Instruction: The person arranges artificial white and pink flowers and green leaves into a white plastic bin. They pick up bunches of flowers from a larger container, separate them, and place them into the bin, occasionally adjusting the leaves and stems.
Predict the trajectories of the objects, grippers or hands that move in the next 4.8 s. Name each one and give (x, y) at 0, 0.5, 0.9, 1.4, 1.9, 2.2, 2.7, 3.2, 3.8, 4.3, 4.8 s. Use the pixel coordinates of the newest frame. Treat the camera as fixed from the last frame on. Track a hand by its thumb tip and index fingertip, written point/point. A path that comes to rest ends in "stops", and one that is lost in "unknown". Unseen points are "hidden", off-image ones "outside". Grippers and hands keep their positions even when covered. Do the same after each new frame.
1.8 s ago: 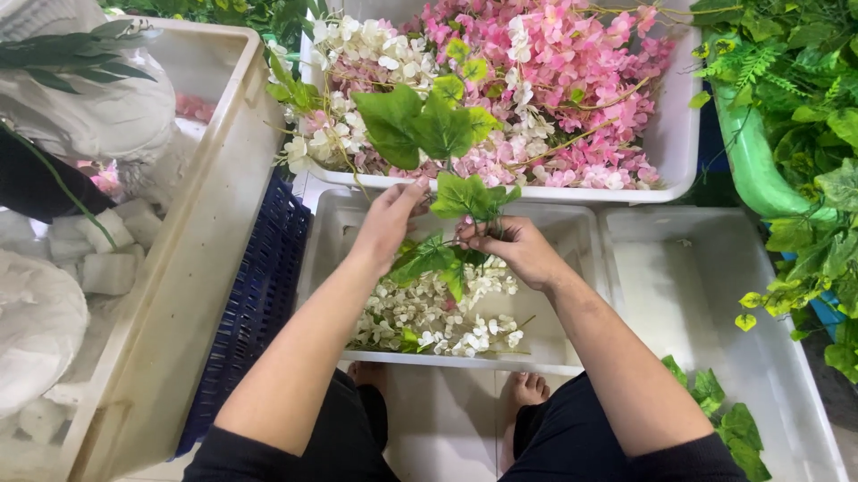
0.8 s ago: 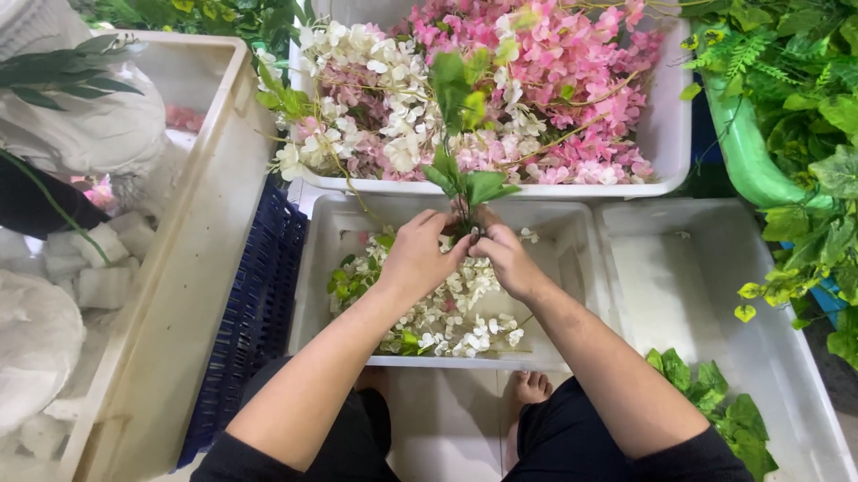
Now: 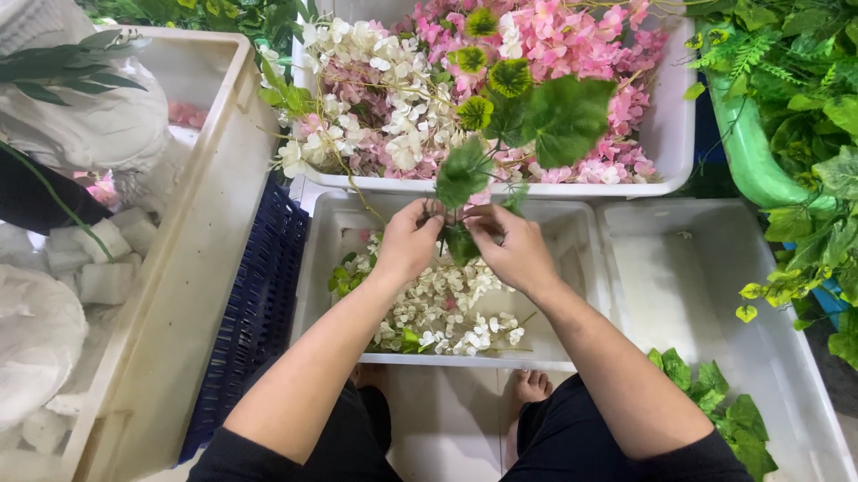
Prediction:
green ivy leaf sprig: (496, 147) (461, 150) (487, 149) (500, 161) (506, 178) (508, 177) (525, 196) (528, 207) (522, 221) (518, 235) (515, 253)
left hand: (439, 220)/(447, 218) (446, 216)/(451, 214) (447, 225)/(448, 234) (455, 232)/(457, 230) (456, 227)/(466, 221) (454, 221)/(460, 208) (446, 228)/(460, 229) (455, 223)/(471, 224) (454, 228)/(466, 228) (453, 231)/(461, 231) (457, 242)/(463, 240)
right hand: (475, 234)/(469, 216) (508, 216)/(491, 214) (478, 227)/(469, 215) (449, 249)/(446, 214) (455, 242)/(451, 207) (454, 241)/(461, 192) (453, 256)/(426, 216) (496, 226)/(480, 223) (486, 216)/(479, 209) (483, 222)/(476, 212) (483, 214)/(474, 192)

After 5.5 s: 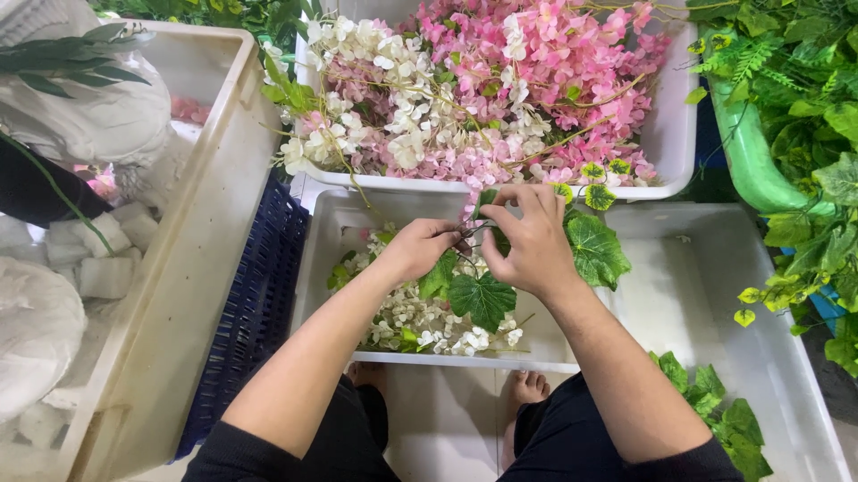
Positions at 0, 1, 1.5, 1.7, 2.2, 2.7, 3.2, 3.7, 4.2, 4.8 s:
green ivy leaf sprig: (516, 249) (506, 257) (502, 260) (501, 264) (500, 264) (498, 261) (497, 266) (497, 268) (499, 274) (498, 277)
left hand: (454, 236)/(467, 244) (454, 231)/(462, 231) (457, 236)/(459, 232) (459, 241)/(456, 235) (453, 240)/(452, 236) (450, 236)/(452, 235) (458, 244)/(452, 242) (468, 249)/(458, 250) (469, 250)/(468, 249) (468, 246)/(464, 247)
right hand: (486, 229)/(482, 212) (484, 225)/(486, 215) (492, 227)/(489, 226) (490, 230)/(488, 226) (476, 238)/(473, 222) (482, 262)/(462, 210) (483, 242)/(468, 231) (476, 239)/(477, 237) (485, 227)/(481, 231) (481, 224)/(477, 231)

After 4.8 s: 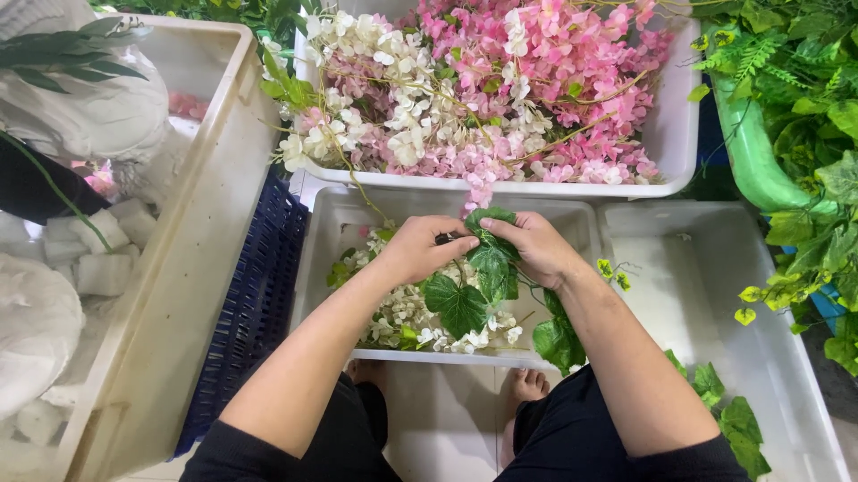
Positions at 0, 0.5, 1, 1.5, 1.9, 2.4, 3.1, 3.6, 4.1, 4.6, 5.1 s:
green ivy leaf sprig: (499, 274) (498, 273) (496, 274) (496, 275) (497, 275) (496, 275) (497, 273) (495, 268) (492, 260) (476, 178) (490, 171)
left hand: (469, 243)/(466, 245) (475, 246)/(466, 250) (469, 240)/(465, 244) (470, 238)/(467, 243) (472, 236)/(468, 242) (468, 238)/(466, 242) (457, 239)/(463, 233) (453, 233)/(461, 231) (447, 225)/(455, 224) (414, 191)/(426, 188) (424, 190)/(432, 183)
right hand: (482, 222)/(478, 229) (479, 224)/(477, 235) (481, 223)/(477, 225) (484, 222)/(480, 225) (483, 222)/(481, 230) (477, 224)/(478, 229) (490, 213)/(485, 212) (497, 208)/(491, 209) (518, 197)/(517, 184) (517, 207)/(514, 223) (535, 181)/(508, 190)

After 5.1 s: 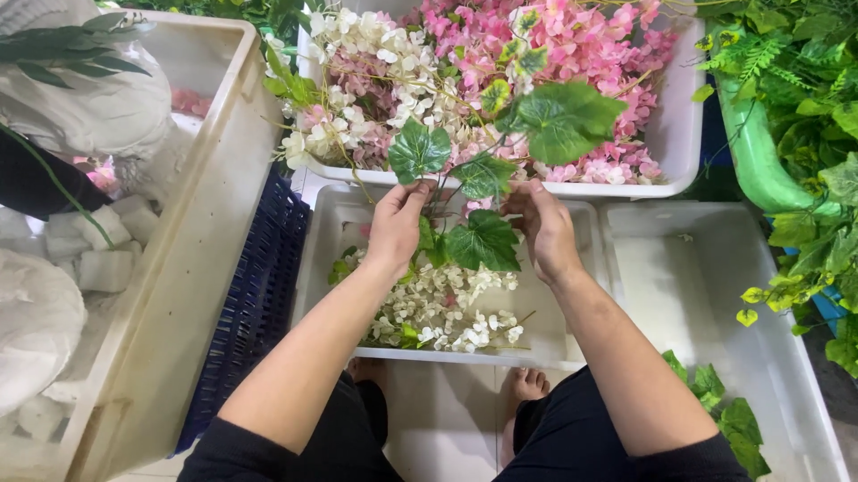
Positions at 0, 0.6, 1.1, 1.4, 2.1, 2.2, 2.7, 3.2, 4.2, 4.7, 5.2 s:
green ivy leaf sprig: (489, 171) (497, 191) (494, 184) (493, 188) (473, 169) (474, 169) (469, 164) (483, 177) (488, 183) (469, 160) (464, 136)
left hand: (424, 190)/(432, 183) (433, 196)/(440, 194) (434, 200)/(438, 198) (435, 204)/(437, 200) (429, 199)/(432, 193) (426, 200)/(429, 193) (418, 195)/(420, 188) (427, 198)/(428, 191) (426, 200)/(427, 195) (421, 194)/(422, 187) (428, 198)/(427, 183)
right hand: (535, 182)/(508, 191) (510, 194)/(507, 189) (500, 205)/(497, 196) (474, 220)/(478, 212) (453, 249)/(460, 197) (453, 249)/(463, 189) (477, 217)/(500, 171) (588, 174)/(562, 177) (574, 166)/(576, 166) (581, 174)/(538, 179) (476, 236)/(470, 226)

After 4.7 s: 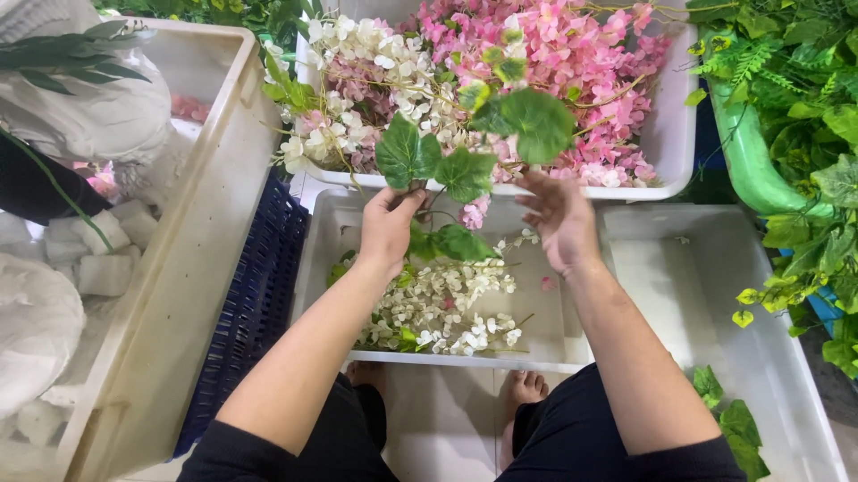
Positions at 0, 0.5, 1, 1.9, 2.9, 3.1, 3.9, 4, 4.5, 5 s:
green ivy leaf sprig: (469, 161) (464, 137) (472, 147) (568, 99) outside outside (812, 407) (805, 405) (759, 400) (785, 414)
left hand: (421, 195)/(422, 188) (428, 199)/(427, 184) (439, 205)/(435, 187) (476, 212)/(484, 206) (799, 333)/(771, 325) (827, 388)/(811, 386) (749, 392)/(744, 403) (746, 393)/(739, 399) (701, 399)/(705, 398) (746, 398)/(739, 388)
right hand: (581, 175)/(537, 180) (476, 236)/(470, 227) (458, 239)/(457, 234) (547, 196)/(549, 197) outside outside (766, 408)/(770, 412) (760, 407)/(764, 411) (727, 430)/(723, 409) (765, 420)/(763, 422)

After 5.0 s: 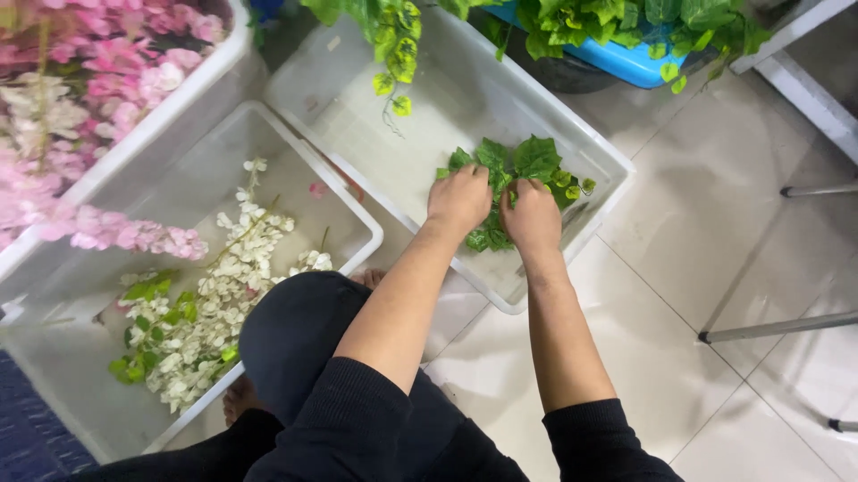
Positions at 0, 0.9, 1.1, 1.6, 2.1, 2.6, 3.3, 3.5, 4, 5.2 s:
green ivy leaf sprig: (519, 171) (444, 270) stops
white flower stem: outside outside outside outside outside (50, 97) (106, 87) (85, 51) (118, 5) (138, 120)
left hand: (482, 188)/(480, 178) (103, 277)/(110, 270) (5, 313)/(2, 303) (28, 279)/(14, 301) outside outside outside outside outside outside
right hand: (506, 194)/(510, 194) (114, 275)/(142, 272) (49, 327)/(60, 323) (66, 378)/(68, 332) (58, 360)/(56, 352) (65, 233)/(60, 220) (119, 172)/(116, 143) (125, 128)/(132, 132) (168, 82)/(160, 79) (68, 258)/(67, 214)

